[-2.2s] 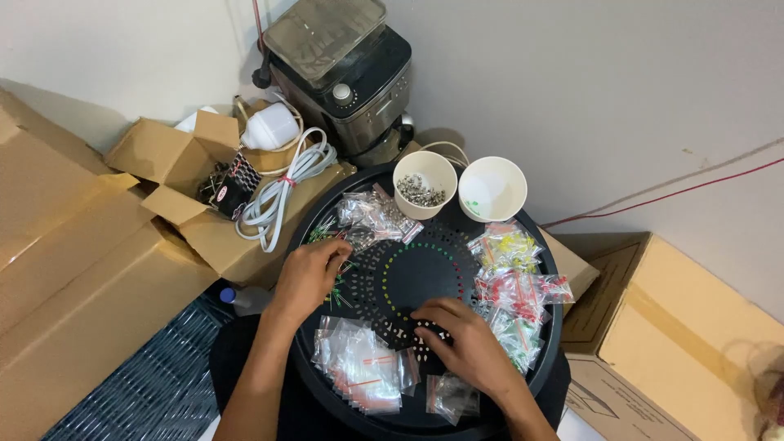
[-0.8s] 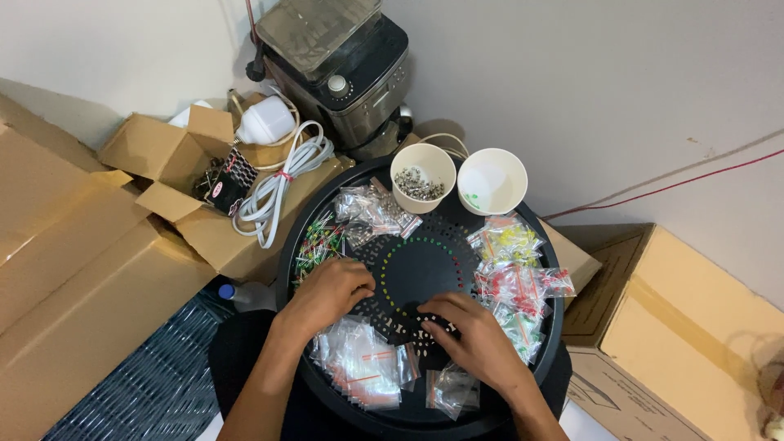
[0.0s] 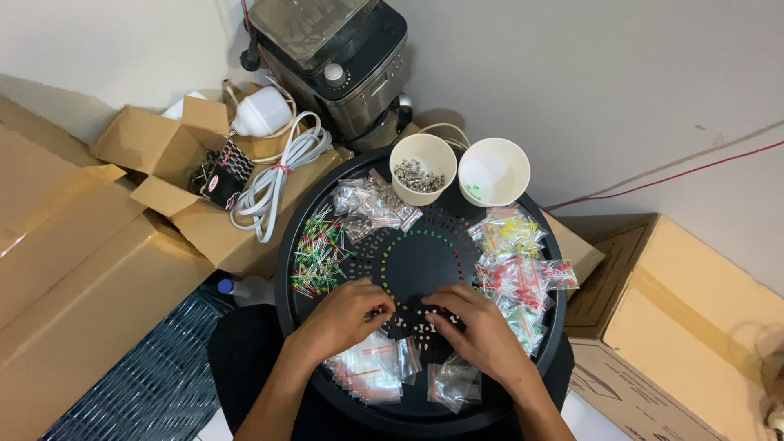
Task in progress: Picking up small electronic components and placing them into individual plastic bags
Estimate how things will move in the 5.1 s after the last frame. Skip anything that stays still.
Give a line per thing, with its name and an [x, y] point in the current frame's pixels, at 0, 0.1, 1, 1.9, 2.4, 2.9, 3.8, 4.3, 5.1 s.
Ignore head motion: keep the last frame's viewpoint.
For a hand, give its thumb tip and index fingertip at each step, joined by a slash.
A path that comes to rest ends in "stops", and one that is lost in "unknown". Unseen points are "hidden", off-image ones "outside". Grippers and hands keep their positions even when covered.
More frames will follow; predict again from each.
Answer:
small yellow LED: hidden hidden hidden hidden hidden [377, 295] [390, 310] [384, 307] hidden
left hand: [389, 315]/[393, 314] [390, 317]/[395, 316] [391, 322]/[400, 317] [324, 278]/[328, 278] [324, 288]/[324, 289] [368, 300]/[377, 291] [363, 278]/[366, 273] [346, 274]/[349, 271] [314, 290]/[321, 290]
right hand: [429, 317]/[421, 302] [429, 317]/[421, 302] [430, 316]/[422, 300] [421, 314]/[413, 301] [422, 315]/[414, 300] [417, 313]/[409, 298] [393, 315]/[390, 311] [387, 312]/[385, 312] [387, 314]/[382, 305]

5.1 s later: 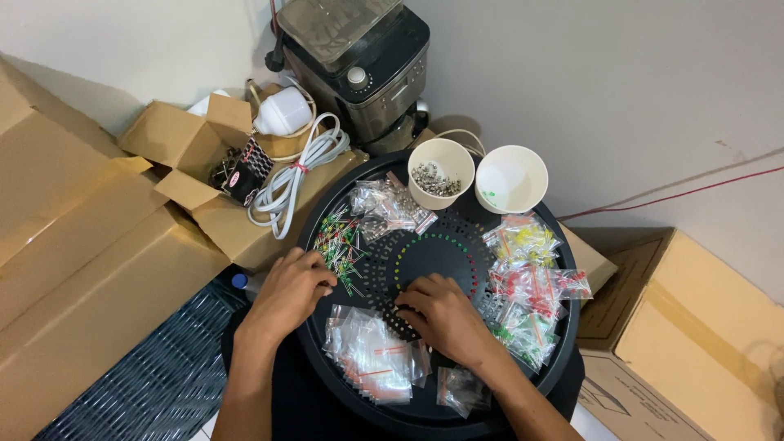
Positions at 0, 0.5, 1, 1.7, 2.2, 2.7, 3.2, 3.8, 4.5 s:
small yellow LED: hidden [360, 280] [389, 285] [388, 303] hidden hidden hidden hidden hidden
small yellow LED: hidden hidden hidden hidden hidden hidden hidden [369, 268] [391, 287]
left hand: [328, 288]/[334, 288] [358, 282]/[357, 280] [385, 287]/[387, 273] [344, 266]/[349, 253] [339, 271]/[346, 265] [338, 270]/[339, 269] [337, 272]/[335, 271] [367, 273]/[368, 265] [358, 267]/[353, 251]
right hand: [400, 315]/[395, 305] [399, 306]/[396, 298] [394, 287]/[386, 281] [395, 303]/[394, 306] [391, 300]/[387, 299] [392, 301]/[388, 294] [391, 303]/[388, 293] [392, 280]/[386, 266] [395, 288]/[391, 287]

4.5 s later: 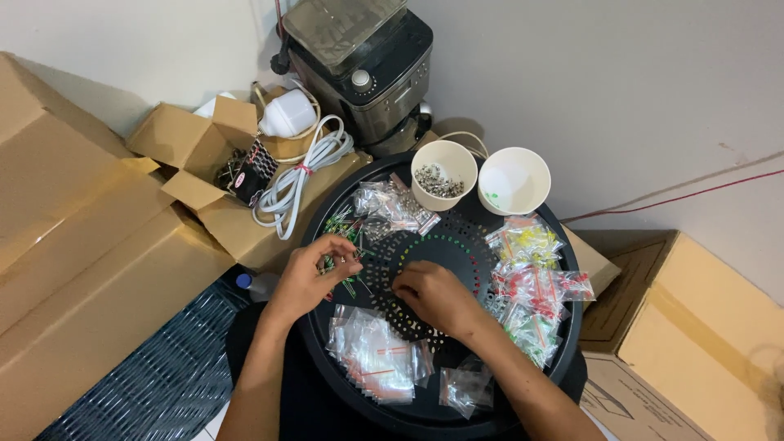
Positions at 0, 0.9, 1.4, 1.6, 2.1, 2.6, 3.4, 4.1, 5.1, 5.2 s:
small yellow LED: hidden hidden hidden hidden hidden [384, 260] [390, 279] hidden hidden hidden
small yellow LED: hidden hidden hidden hidden hidden hidden hidden hidden [357, 257] [376, 262]
left hand: [360, 268]/[354, 253] [343, 257]/[349, 252] [343, 260]/[345, 258] [346, 261]/[344, 262] [352, 253]/[350, 251] [387, 262]/[382, 256] [375, 265]/[374, 262] [334, 255]/[338, 252] [353, 262]/[353, 256] [369, 266]/[371, 261]
right hand: [396, 289]/[393, 288] [391, 291]/[385, 286] [392, 292]/[385, 283] [395, 290]/[390, 281] [397, 279]/[391, 272] [388, 268]/[385, 257] [398, 279]/[393, 281] [390, 271]/[386, 275] [388, 268]/[378, 260] [380, 272]/[373, 257]

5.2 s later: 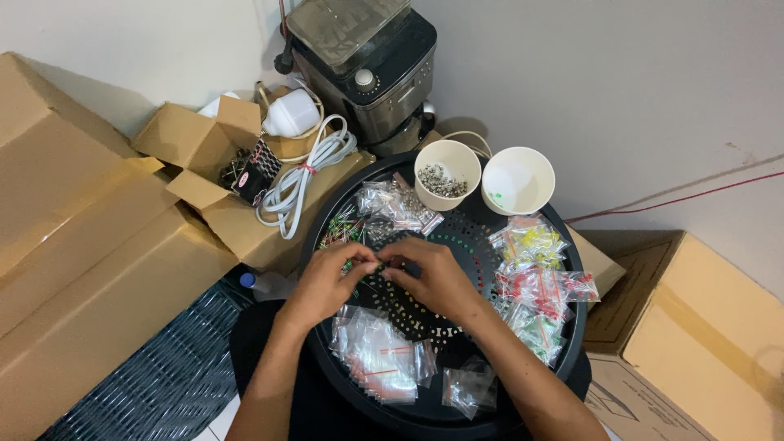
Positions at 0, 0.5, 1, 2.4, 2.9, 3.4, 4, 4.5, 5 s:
small yellow LED: [379, 261] [394, 268] hidden hidden hidden hidden hidden hidden hidden
small yellow LED: hidden hidden hidden [357, 270] [370, 262] [378, 251] [381, 258] hidden hidden
left hand: [372, 265]/[374, 260] [363, 257]/[365, 244] [337, 250]/[335, 239] [348, 273]/[346, 274] [365, 265]/[366, 267] [366, 259]/[369, 246] [346, 255]/[346, 239] [324, 254]/[326, 249] [326, 246]/[329, 249]
right hand: [383, 271]/[376, 256] [398, 267]/[393, 266] [400, 269]/[401, 276] [368, 273]/[363, 266] [377, 263]/[374, 266] [384, 249]/[375, 247] [388, 261]/[379, 259] [389, 263]/[381, 262] [398, 247]/[392, 242]

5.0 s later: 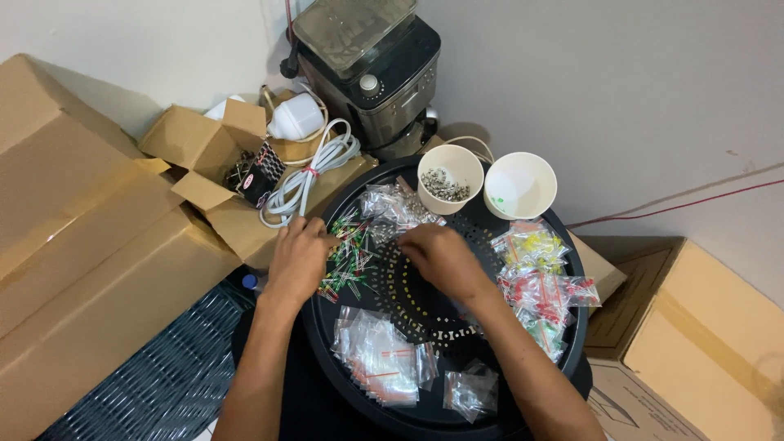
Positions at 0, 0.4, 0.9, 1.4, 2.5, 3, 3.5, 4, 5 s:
small yellow LED: hidden hidden [381, 250] [398, 247] [388, 251] hidden hidden hidden hidden
left hand: [331, 247]/[333, 250] [342, 244]/[341, 243] [378, 257]/[378, 245] [365, 248]/[363, 228] [335, 237]/[340, 231] [351, 244]/[356, 246] [356, 251]/[351, 250] [349, 249]/[354, 248] [370, 244]/[374, 221]
right hand: [403, 249]/[397, 244] [422, 237]/[416, 228] [387, 252]/[377, 240] [403, 246]/[395, 244] [399, 250]/[390, 255] [398, 249]/[395, 252] [413, 249]/[408, 250] [387, 254]/[380, 244] [401, 238]/[395, 236]

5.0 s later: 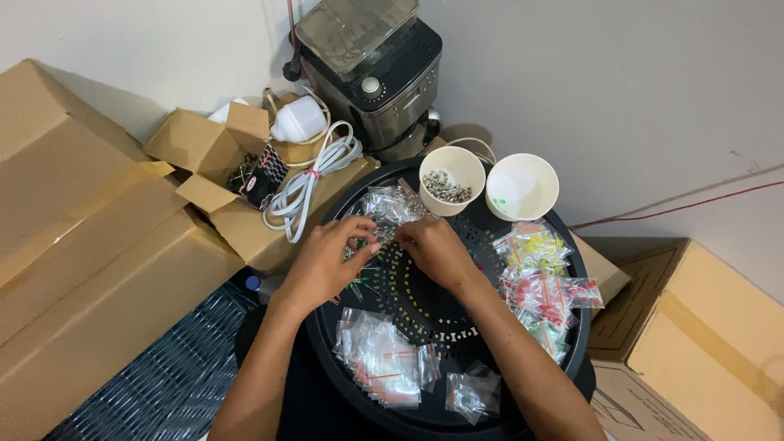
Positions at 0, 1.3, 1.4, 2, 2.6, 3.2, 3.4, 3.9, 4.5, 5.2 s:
small yellow LED: hidden hidden hidden hidden hidden [406, 256] [415, 258] [429, 316] [423, 321] hidden
left hand: [371, 248]/[375, 224] [327, 247]/[331, 244] [326, 247]/[330, 244] [331, 241]/[333, 241] [335, 236]/[340, 234] [398, 257]/[400, 254] [401, 262]/[402, 255] [389, 266]/[389, 253] [389, 268]/[387, 253] [378, 255]/[389, 244]
right hand: [403, 241]/[396, 239] [426, 229]/[412, 222] [424, 233]/[410, 224] [419, 238]/[407, 229] [424, 239]/[412, 230] [411, 258]/[403, 249] [424, 261]/[416, 255] [439, 323]/[431, 320] [437, 330]/[426, 320] [456, 276]/[451, 264]

